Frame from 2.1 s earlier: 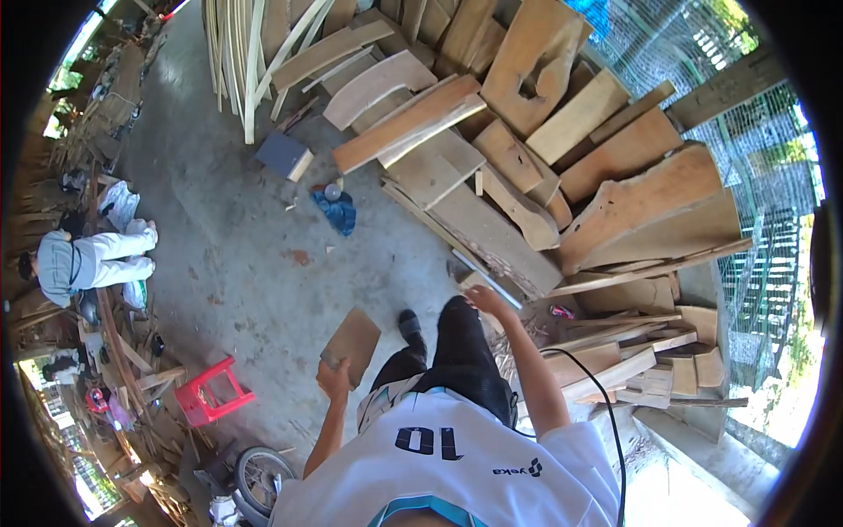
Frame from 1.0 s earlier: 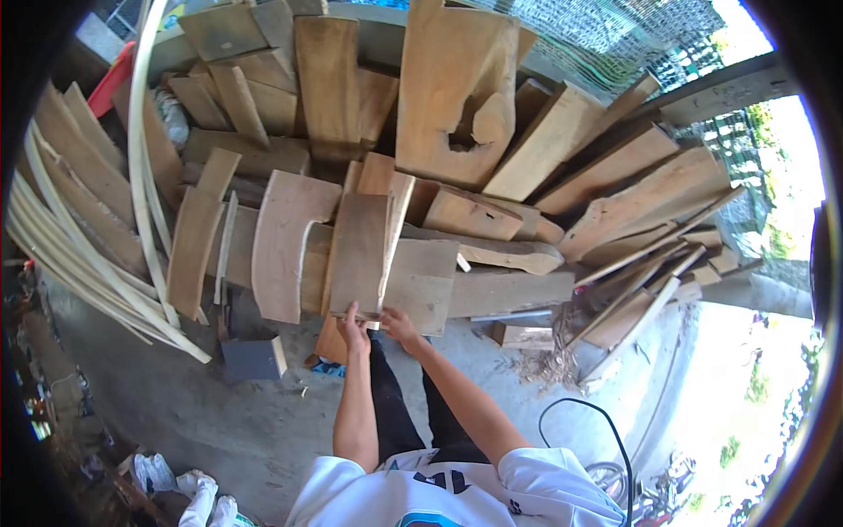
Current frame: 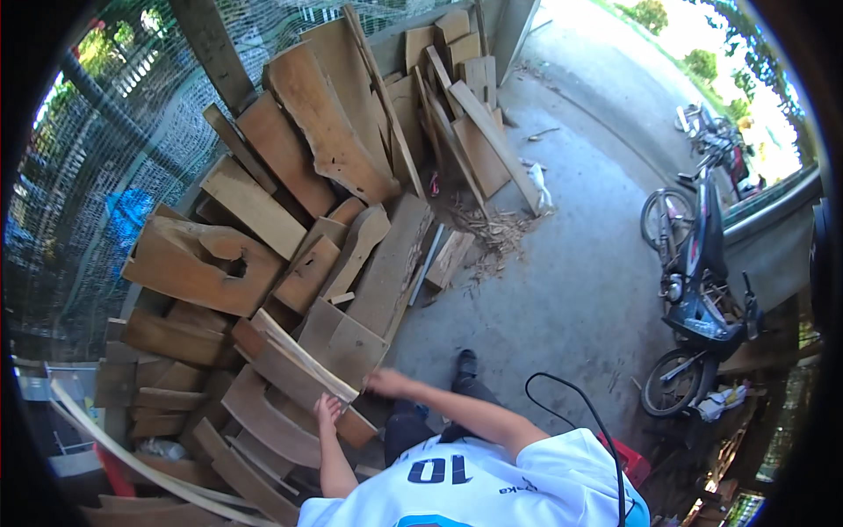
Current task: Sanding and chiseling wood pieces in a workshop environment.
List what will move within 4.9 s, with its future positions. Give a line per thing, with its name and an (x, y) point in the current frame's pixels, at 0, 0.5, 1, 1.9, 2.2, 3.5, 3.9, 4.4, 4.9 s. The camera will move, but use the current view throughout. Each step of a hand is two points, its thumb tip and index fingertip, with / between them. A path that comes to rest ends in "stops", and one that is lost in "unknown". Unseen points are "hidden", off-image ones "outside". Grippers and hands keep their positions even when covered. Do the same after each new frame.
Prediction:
long flat tan plank: (497, 142) (497, 142) (497, 142) (497, 142) (486, 123) (552, 113) (555, 118) (559, 128) (551, 124)
thick wide reddish slab: (479, 158) (479, 158) (479, 158) (479, 158) hidden (507, 142) (462, 148) (418, 154) (418, 149)
left hand: (323, 391)/(329, 393) (410, 424)/(407, 431) (445, 268)/(443, 278) (461, 147)/(445, 133) (461, 143)/(449, 137) (524, 148)/(509, 150) (474, 149)/(462, 157) (424, 154)/(416, 165) (421, 154)/(411, 162)
right hand: (365, 381)/(366, 384) (538, 254)/(527, 260) (615, 246)/(611, 251) (477, 122)/(485, 105) (462, 116)/(464, 95) (548, 112)/(562, 91) (552, 117)/(567, 96) (562, 123)/(576, 100) (550, 124)/(562, 97)

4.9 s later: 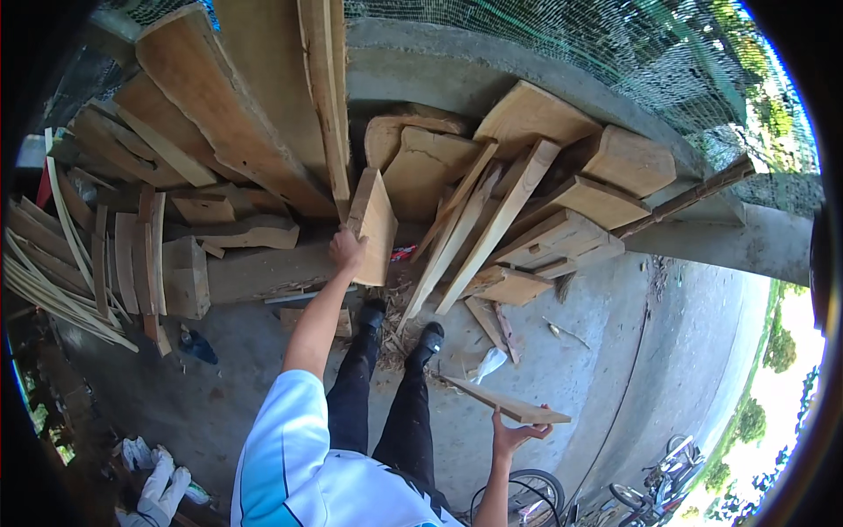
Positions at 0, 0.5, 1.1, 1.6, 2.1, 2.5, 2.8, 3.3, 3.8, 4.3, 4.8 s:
long flat tan plank: (507, 403) (512, 405) (509, 404) (480, 415) outside (160, 480) (142, 359) (176, 304) (189, 259) (173, 285) (173, 285)
thick wide reddish slab: (371, 227) (371, 244) (350, 257) (346, 265) stops
left hand: (367, 236)/(348, 230) (359, 260)/(338, 251) (332, 278)/(310, 272) (349, 395)/(337, 384) (343, 422)/(317, 390) (233, 427)/(212, 420) (190, 411)/(198, 412) (175, 344)/(183, 353) (185, 305)/(189, 312) (181, 419)/(196, 424) (248, 441)/(252, 443)
right hand: (499, 406)/(552, 418) (502, 409)/(555, 421) (504, 410)/(556, 417) (466, 420)/(520, 422) outside unknown

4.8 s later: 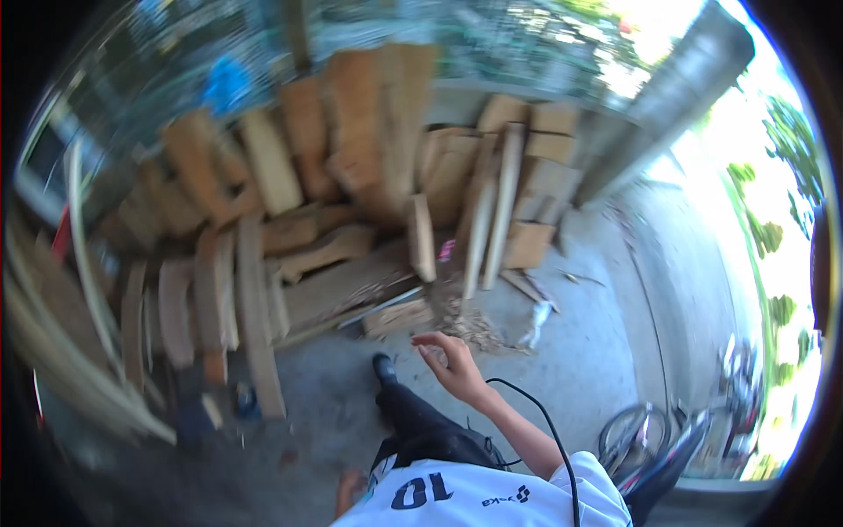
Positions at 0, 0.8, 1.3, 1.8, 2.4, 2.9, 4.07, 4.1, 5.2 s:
square orange-brown board: (527, 245) (527, 245) (527, 245) (527, 245) (545, 259) (582, 275) (313, 427) (325, 430) (213, 306)
left hand: (361, 464)/(365, 468) (429, 393)/(427, 389) (444, 329)/(439, 331) (489, 383)/(487, 387) (513, 418)/(506, 426) (546, 416)/(547, 422) (352, 469)/(354, 459) (344, 470)/(345, 458) (218, 344)/(237, 348)
right hand: (428, 350)/(423, 340) (628, 285)/(627, 278) (597, 268)/(595, 266) (534, 257)/(534, 251) (545, 269)/(544, 269) (592, 277)/(601, 279) (343, 403)/(344, 387) (331, 401)/(333, 384) (398, 279)/(402, 283)

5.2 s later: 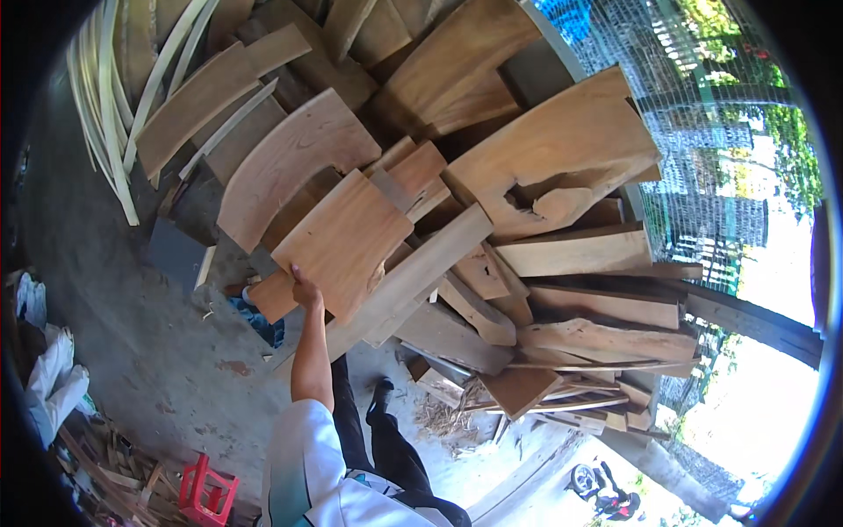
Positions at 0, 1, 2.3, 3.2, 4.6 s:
long square wooden beam: (569, 399) (569, 399) (569, 399) (567, 449) (561, 479)
pale bark-edged wood strip: (547, 395) (547, 395) (547, 395) (559, 396) (448, 503)
left hand: (296, 267)/(307, 279) (339, 430)/(331, 426) (449, 448)/(445, 453) (572, 392)/(579, 386) (452, 508)/(445, 507)
right hand: (510, 456)/(505, 451) (404, 519)/(399, 514) (537, 454)/(536, 451) (563, 441)/(565, 440) (542, 482)/(552, 474)

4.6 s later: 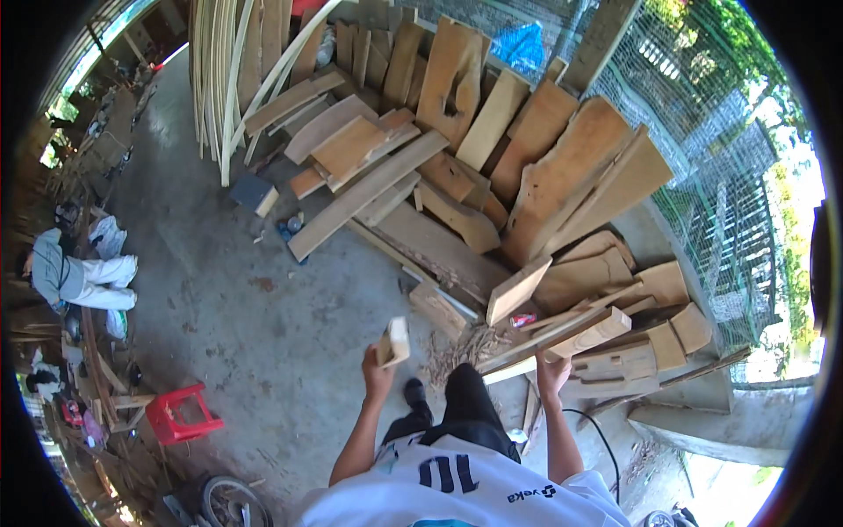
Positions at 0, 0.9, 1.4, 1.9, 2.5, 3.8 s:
long square wooden beam: (566, 343) (449, 232) (429, 239) (438, 223) (388, 193) (372, 194)
pale bark-edged wood strip: (393, 343) (347, 203) (371, 189) (385, 175) stops
left hand: (399, 358)/(387, 346) (319, 242)/(311, 225) (369, 198)/(367, 181) (388, 200)/(385, 188) (351, 233)/(349, 217) (319, 249)/(317, 252)
right hand: (538, 349)/(554, 345) (460, 220)/(476, 232) (441, 232)/(455, 243) (449, 219)/(462, 234) (405, 182)/(423, 191) (401, 418)/(399, 425)

